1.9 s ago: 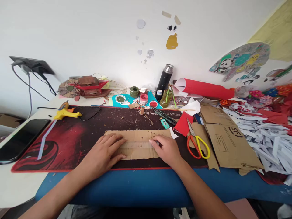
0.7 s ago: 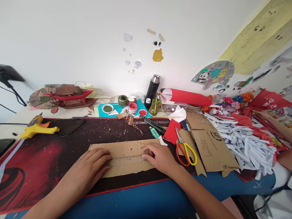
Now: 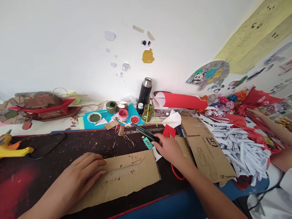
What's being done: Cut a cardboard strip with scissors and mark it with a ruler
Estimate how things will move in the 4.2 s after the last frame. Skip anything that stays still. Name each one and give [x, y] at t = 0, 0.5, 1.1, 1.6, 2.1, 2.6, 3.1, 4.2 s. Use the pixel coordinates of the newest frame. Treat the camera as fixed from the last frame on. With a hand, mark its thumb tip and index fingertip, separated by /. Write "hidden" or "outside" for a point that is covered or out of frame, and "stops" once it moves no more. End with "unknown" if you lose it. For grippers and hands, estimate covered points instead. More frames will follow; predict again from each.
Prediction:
clear plastic ruler: [114, 175] [120, 171] [122, 172] [122, 171] [110, 176] stops
red paper rectangle: [169, 131] [167, 136] [175, 135] [182, 137] [165, 138] [163, 131] stops
black and red desk mat: [80, 149] [80, 149] [80, 149] [80, 149] [80, 149] [80, 149] [111, 159] [113, 171]
left hand: [105, 171]/[108, 165] [119, 166]/[122, 164] [117, 170]/[122, 167] [117, 170]/[121, 166] [109, 140]/[112, 128] [110, 137]/[109, 126] [111, 134]/[111, 125] [106, 132]/[109, 132]
right hand: [154, 142]/[153, 137] [161, 139]/[158, 136] [167, 140]/[168, 144] [178, 144]/[181, 152] [156, 144]/[154, 146] [152, 141]/[151, 138] [149, 137]/[151, 136] [150, 135]/[150, 139]

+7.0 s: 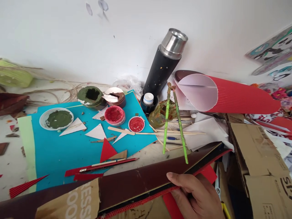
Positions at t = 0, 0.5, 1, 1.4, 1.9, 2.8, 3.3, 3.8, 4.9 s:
red pencil: [109, 164] [109, 164] [109, 164] [109, 164] [109, 164] [110, 164] [105, 156] [27, 183] outside
black and red desk mat: [132, 186] [127, 184] [115, 177] [68, 209] [72, 210] [70, 210] [68, 208] [63, 199] outside
small cardboard rectangle: hidden hidden [87, 175] [81, 152] [100, 156] hidden hidden hidden hidden
right hand: [175, 182]/[168, 179] [173, 181]/[168, 180] [177, 183]/[170, 183] [175, 182]/[169, 182] [176, 182]/[169, 182] [175, 181]/[169, 182] [175, 181]/[168, 180] [168, 168]/[158, 154] outside

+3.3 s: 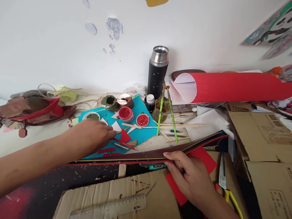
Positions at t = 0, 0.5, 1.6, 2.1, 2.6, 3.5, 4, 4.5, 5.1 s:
large cardboard strip: [116, 193] [116, 193] [116, 193] [116, 193] [129, 205] outside [123, 197] [125, 210] outside
clear plastic ruler: [109, 209] [109, 209] [109, 209] [109, 209] [118, 201] [92, 214] [123, 182] [126, 187] [109, 186]
red pencil: [121, 142] [83, 144] [132, 183] [121, 196] [137, 190] [154, 162] [155, 164] [148, 174] [135, 178]
black and red desk mat: [100, 169] [99, 165] [45, 196] stops
left hand: [111, 136]/[107, 141] [75, 148]/[80, 141] [123, 215]/[120, 203] [101, 157]/[107, 142] outside/[116, 199] outside [108, 218]/[121, 182] outside/[123, 191] outside/[103, 201]
right hand: [170, 158]/[165, 159] [168, 152]/[160, 142] [126, 202]/[127, 186] [113, 182]/[130, 181] [131, 180]/[142, 180] [152, 152]/[155, 158] [153, 155]/[156, 160] [141, 163]/[149, 168] [126, 170]/[138, 173]

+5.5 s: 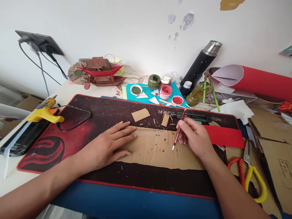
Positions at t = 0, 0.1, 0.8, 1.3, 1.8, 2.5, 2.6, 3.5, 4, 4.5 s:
red pencil: [179, 129] [179, 129] [178, 129] [177, 128] [176, 129] [175, 129] [175, 128] [175, 128] [171, 132] [172, 136]
left hand: [129, 151]/[138, 135] [128, 151]/[139, 134] [134, 157]/[143, 142] [134, 155]/[140, 138] [135, 156]/[137, 139] [136, 156]/[139, 138] [135, 155]/[138, 137] stops
right hand: [176, 119]/[178, 129] [176, 120]/[177, 129] [176, 120]/[177, 129] [174, 120]/[176, 130] [173, 120]/[175, 130] [172, 122]/[174, 130] [172, 121]/[174, 130] [172, 122]/[173, 130] [168, 125]/[169, 135] [167, 127]/[165, 128]

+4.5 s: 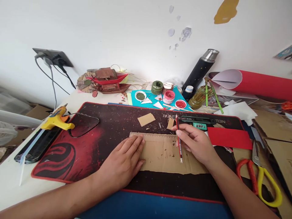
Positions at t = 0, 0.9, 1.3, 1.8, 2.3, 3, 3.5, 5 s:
red pencil: [179, 139] [182, 144] [173, 144] [170, 145] [171, 147] [174, 150] [174, 152] [164, 159]
right hand: [174, 130]/[171, 131] [174, 131]/[172, 133] [172, 134]/[169, 138] [170, 137]/[168, 140] [168, 139]/[168, 139] [172, 144]/[171, 141] [173, 146]/[171, 141] [162, 154]/[159, 153]

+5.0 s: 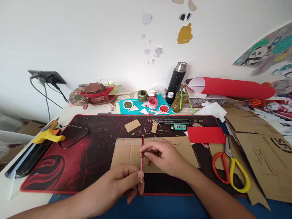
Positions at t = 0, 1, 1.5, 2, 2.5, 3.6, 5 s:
red pencil: [142, 158] [143, 152] [170, 147] [162, 146] [162, 150] [162, 149] [147, 126]
left hand: [150, 173]/[142, 196] [148, 163]/[138, 185] [144, 174]/[149, 165] [135, 164]/[137, 149] stops
right hand: [143, 155]/[140, 154] [148, 147]/[142, 136] [154, 138]/[151, 142] [152, 139]/[150, 138] [150, 142]/[150, 143] [151, 141]/[150, 143] [135, 120]/[135, 137]

